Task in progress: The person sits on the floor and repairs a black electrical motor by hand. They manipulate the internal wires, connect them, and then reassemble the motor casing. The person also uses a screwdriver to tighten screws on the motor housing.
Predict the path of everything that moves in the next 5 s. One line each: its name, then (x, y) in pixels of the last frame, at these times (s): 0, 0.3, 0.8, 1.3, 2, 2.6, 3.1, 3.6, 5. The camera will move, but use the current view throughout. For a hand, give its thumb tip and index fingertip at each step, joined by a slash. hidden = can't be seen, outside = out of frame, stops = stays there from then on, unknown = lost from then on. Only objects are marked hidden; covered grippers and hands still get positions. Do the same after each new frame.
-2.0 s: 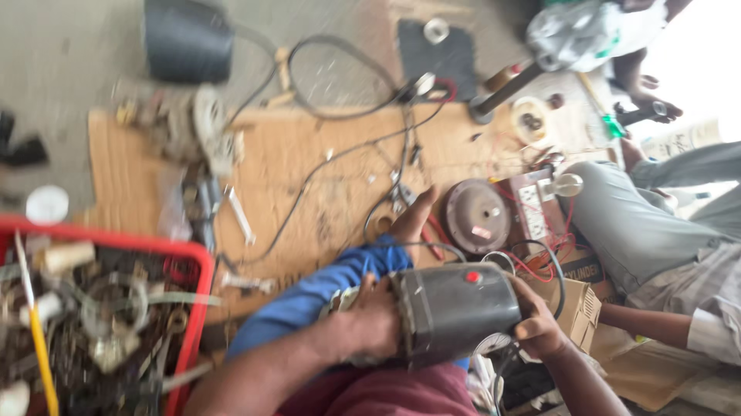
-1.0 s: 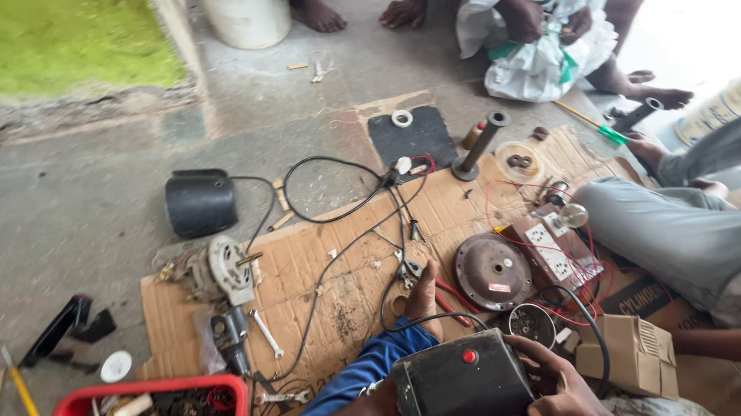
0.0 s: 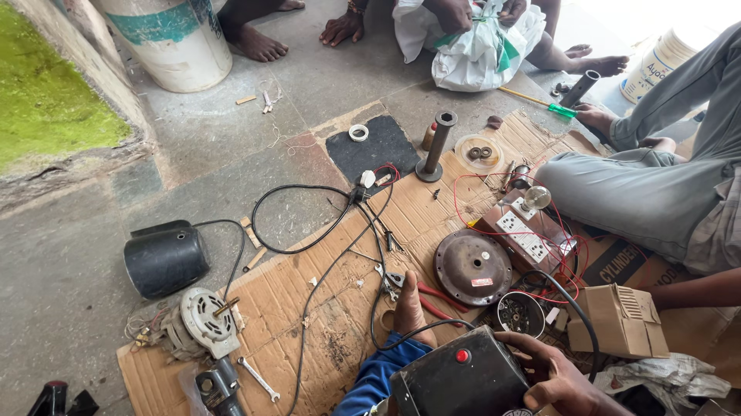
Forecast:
black motor casing with red button and white dial: (461, 379) (461, 403) (441, 391) (422, 391) (421, 394) (421, 400) (420, 408) (429, 395) (430, 383)
left hand: (411, 273)/(422, 273) (410, 284)/(423, 282) (412, 283)/(431, 283) (395, 361)/(428, 354) (387, 370)/(420, 361) (383, 374)/(413, 363) (389, 378)/(416, 368) (395, 378)/(422, 368) (418, 361)/(431, 344)
right hand: (533, 396)/(491, 335) (529, 409)/(490, 345) (507, 398)/(474, 338) (473, 380)/(448, 327) (453, 373)/(437, 327) (447, 372)/(434, 331) (456, 385)/(458, 342) outside/(477, 391) (470, 384)/(479, 403)

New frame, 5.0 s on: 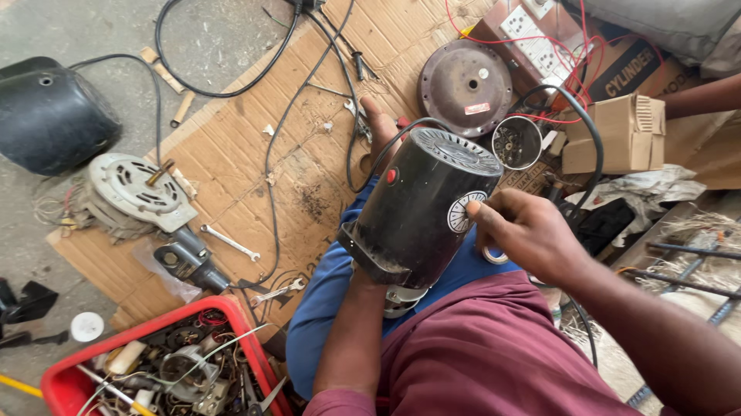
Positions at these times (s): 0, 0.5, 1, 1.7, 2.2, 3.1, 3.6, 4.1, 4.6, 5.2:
black motor casing with red button and white dial: (424, 209) (415, 210) (417, 217) (404, 221) (412, 209) (417, 212) (424, 206) (432, 201) (452, 191) (446, 209)
left hand: (408, 188)/(422, 167) (423, 214)/(428, 189) (429, 250)/(434, 221) (410, 268)/(359, 241) (408, 250)/(380, 242) (421, 257)/(391, 245) (425, 250)/(394, 238) (412, 258)/(367, 249) (468, 230)/(442, 151) (383, 256)/(385, 247)
right hand: (472, 206)/(480, 223) (460, 206)/(464, 232) (477, 209)/(471, 223) (467, 232)/(463, 242) (470, 225)/(465, 234) (479, 220)/(483, 232) (486, 225)/(488, 234) (491, 221)/(491, 231) (481, 227)/(485, 238) (513, 233)/(523, 255)

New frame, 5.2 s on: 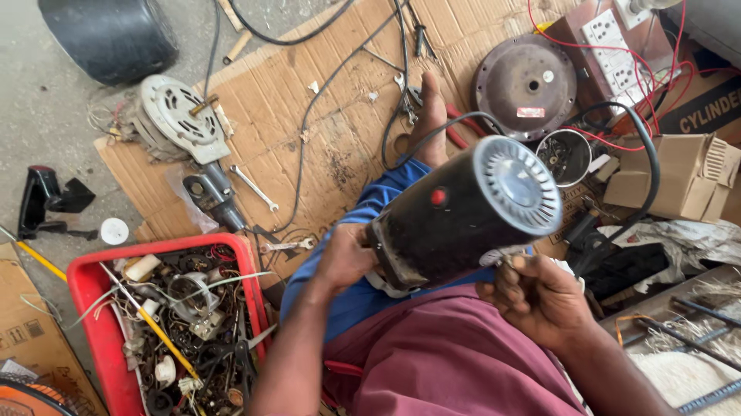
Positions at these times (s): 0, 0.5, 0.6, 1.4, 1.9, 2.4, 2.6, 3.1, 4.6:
black motor casing with red button and white dial: (461, 216) (475, 214) (475, 206) (460, 202) (506, 204) (470, 197) (437, 203) (426, 212) (406, 249)
left hand: (387, 245)/(392, 237) (361, 206)/(408, 208) (361, 194)/(409, 199) (320, 90)/(349, 76) outside outside (423, 94)/(443, 97) (425, 122)/(442, 128) (403, 110)/(417, 117)
right hand: (520, 258)/(524, 283) (533, 262)/(536, 286) (532, 255)/(534, 280) (503, 240)/(507, 262) (522, 241)/(510, 260) (516, 241)/(509, 254) (508, 227)/(501, 246) (487, 236)/(481, 251) (523, 205)/(525, 192)

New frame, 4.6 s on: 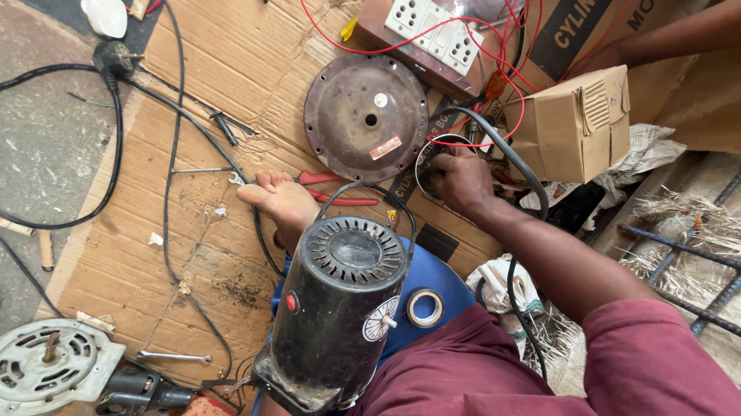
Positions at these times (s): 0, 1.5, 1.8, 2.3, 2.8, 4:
left hand: (246, 175)/(272, 160) (240, 173)/(272, 157) (238, 173)/(272, 157) (236, 175)/(272, 158) (245, 198)/(283, 180) (239, 190)/(296, 162)
right hand: (436, 178)/(431, 163) (474, 198)/(478, 182) (432, 205)/(439, 182) (428, 201)/(428, 196) (432, 197)/(433, 192) (373, 344)/(371, 330)

